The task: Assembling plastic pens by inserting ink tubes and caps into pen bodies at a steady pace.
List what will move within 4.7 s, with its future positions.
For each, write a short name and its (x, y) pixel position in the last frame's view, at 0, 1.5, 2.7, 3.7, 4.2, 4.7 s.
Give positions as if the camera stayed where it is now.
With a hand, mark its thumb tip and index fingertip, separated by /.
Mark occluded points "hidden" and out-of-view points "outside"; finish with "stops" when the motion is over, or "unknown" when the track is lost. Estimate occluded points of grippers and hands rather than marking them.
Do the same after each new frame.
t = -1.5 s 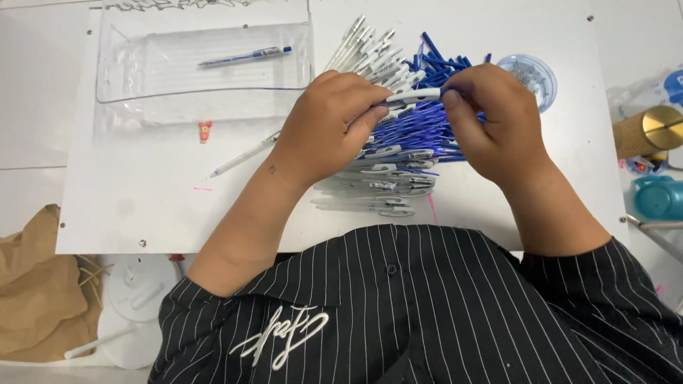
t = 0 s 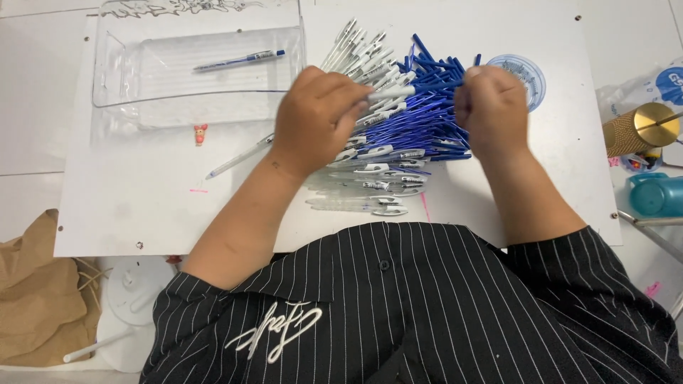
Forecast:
clear pen barrel with white clip: (365, 98) (351, 89) (353, 95) (377, 107) (354, 101) (303, 49)
dark blue pen cap: (461, 84) (484, 65) (418, 28) stops
left hand: (362, 99)/(370, 92) (358, 101)/(369, 85) (352, 105)/(368, 86) (390, 119)/(386, 81) (357, 104)/(362, 87) (330, 74)/(329, 59)
right hand: (469, 76)/(464, 109) (507, 61)/(500, 73) (425, 104)/(420, 101) (432, 94)/(433, 90) (512, 71)/(512, 63) (470, 48)/(463, 40)

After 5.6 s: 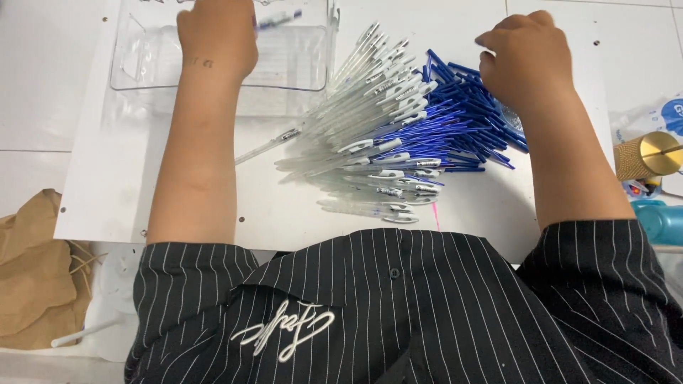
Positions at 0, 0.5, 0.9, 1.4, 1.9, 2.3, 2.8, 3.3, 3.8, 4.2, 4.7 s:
clear pen with white clip and blue parts: (259, 26) (396, 98) (403, 108) (389, 89) (387, 90) (390, 93) (378, 81) (375, 84) (391, 101) stops
dark blue pen cap: hidden (450, 101) (455, 105) (495, 64) (493, 75) hidden hidden hidden hidden hidden hidden
thin blue ink tube: hidden hidden hidden hidden hidden (441, 89) (463, 72) (455, 83) (438, 102) (436, 103) hidden
left hand: (240, 34)/(247, 38) (383, 104)/(388, 92) (386, 113)/(394, 107) (374, 98)/(384, 88) (372, 98)/(382, 87) (377, 100)/(386, 90) (363, 90)/(375, 78) (364, 91)/(375, 80) (379, 103)/(390, 98) (380, 104)/(392, 97) (385, 98)/(397, 96)
right hand: (495, 54)/(484, 43) (451, 97)/(450, 93) (457, 98)/(458, 104) (520, 52)/(513, 62) (497, 79)/(499, 72) (455, 93)/(451, 87) (509, 66)/(504, 60) (492, 88)/(485, 78) (443, 106)/(441, 100) (437, 110)/(440, 103) (428, 119)/(425, 103)

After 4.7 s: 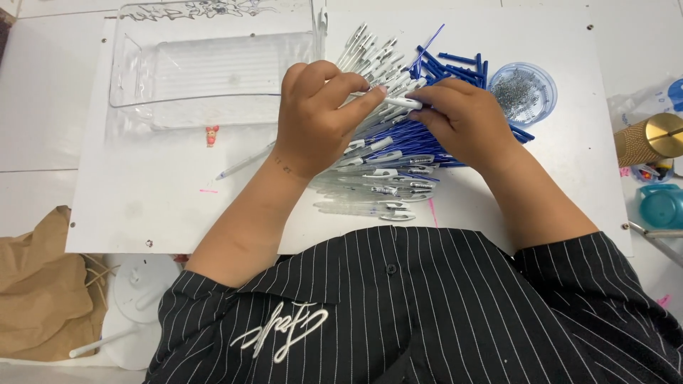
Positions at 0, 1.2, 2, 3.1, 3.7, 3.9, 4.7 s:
clear pen with white clip and blue parts: (379, 98) (366, 81) (359, 87) hidden hidden hidden hidden
left hand: (370, 94)/(382, 91) (359, 88)/(368, 76) (357, 87)/(355, 89) (332, 73)/(319, 44) (342, 68)/(330, 49) (349, 78)/(342, 63) (305, 67)/(314, 76)
right hand: (417, 113)/(413, 97) (466, 72)/(457, 65) (480, 96)/(473, 85) (586, 53)/(590, 50) (584, 48)/(596, 50) (581, 55)/(583, 57) outside/(569, 14)

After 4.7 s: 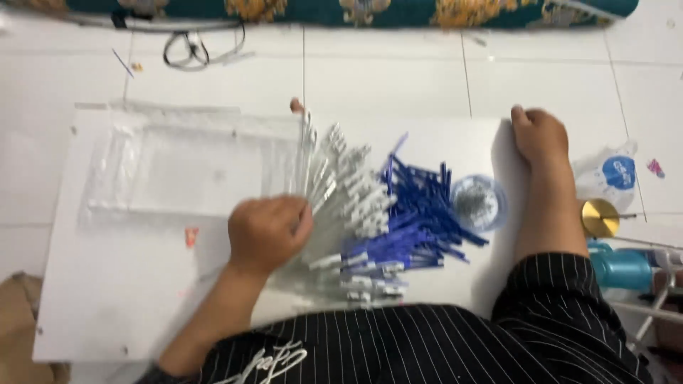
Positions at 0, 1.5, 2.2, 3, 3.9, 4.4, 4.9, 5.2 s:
clear pen barrel with white clip: (313, 146) (313, 146) (326, 148) (326, 158) stops
clear pen with white clip and blue parts: hidden hidden hidden hidden (373, 210) (376, 208) (385, 212) (386, 217)
left hand: (297, 205)/(304, 212) (305, 181)/(305, 177) (304, 177)/(299, 180) (371, 214)/(365, 179) (375, 213)/(374, 196) (372, 210)/(380, 193) (379, 218)/(390, 205) (382, 222)/(392, 207)
right hand: (517, 114)/(522, 125) (326, 110)/(288, 98) (351, 124)/(328, 125) (386, 183)/(382, 184) (445, 189)/(444, 184) (444, 186)/(443, 187) (433, 210)/(429, 208) (426, 212)/(421, 205)

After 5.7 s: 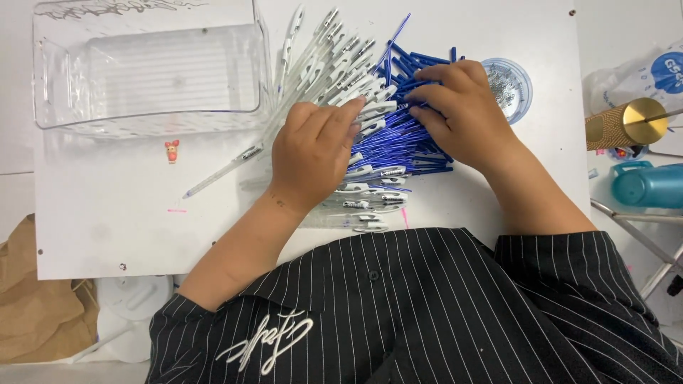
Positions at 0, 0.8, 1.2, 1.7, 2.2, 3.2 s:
clear pen with white clip and blue parts: (357, 112) (349, 105) (350, 106) (352, 105) (351, 108) (365, 125)
thin blue ink tube: (433, 105) (473, 74) (472, 75) hidden hidden hidden
dark blue pen cap: hidden hidden hidden hidden (450, 100) (415, 116)
left hand: (353, 121)/(362, 98) (346, 117)/(352, 93) (350, 119)/(357, 96) (350, 119)/(357, 95) (349, 118)/(355, 97) (355, 129)/(369, 112)
right hand: (420, 106)/(415, 99) (546, 50)/(542, 46) (545, 55)/(542, 49) (437, 98)/(431, 79) (451, 108)/(449, 100) (427, 118)/(423, 114)

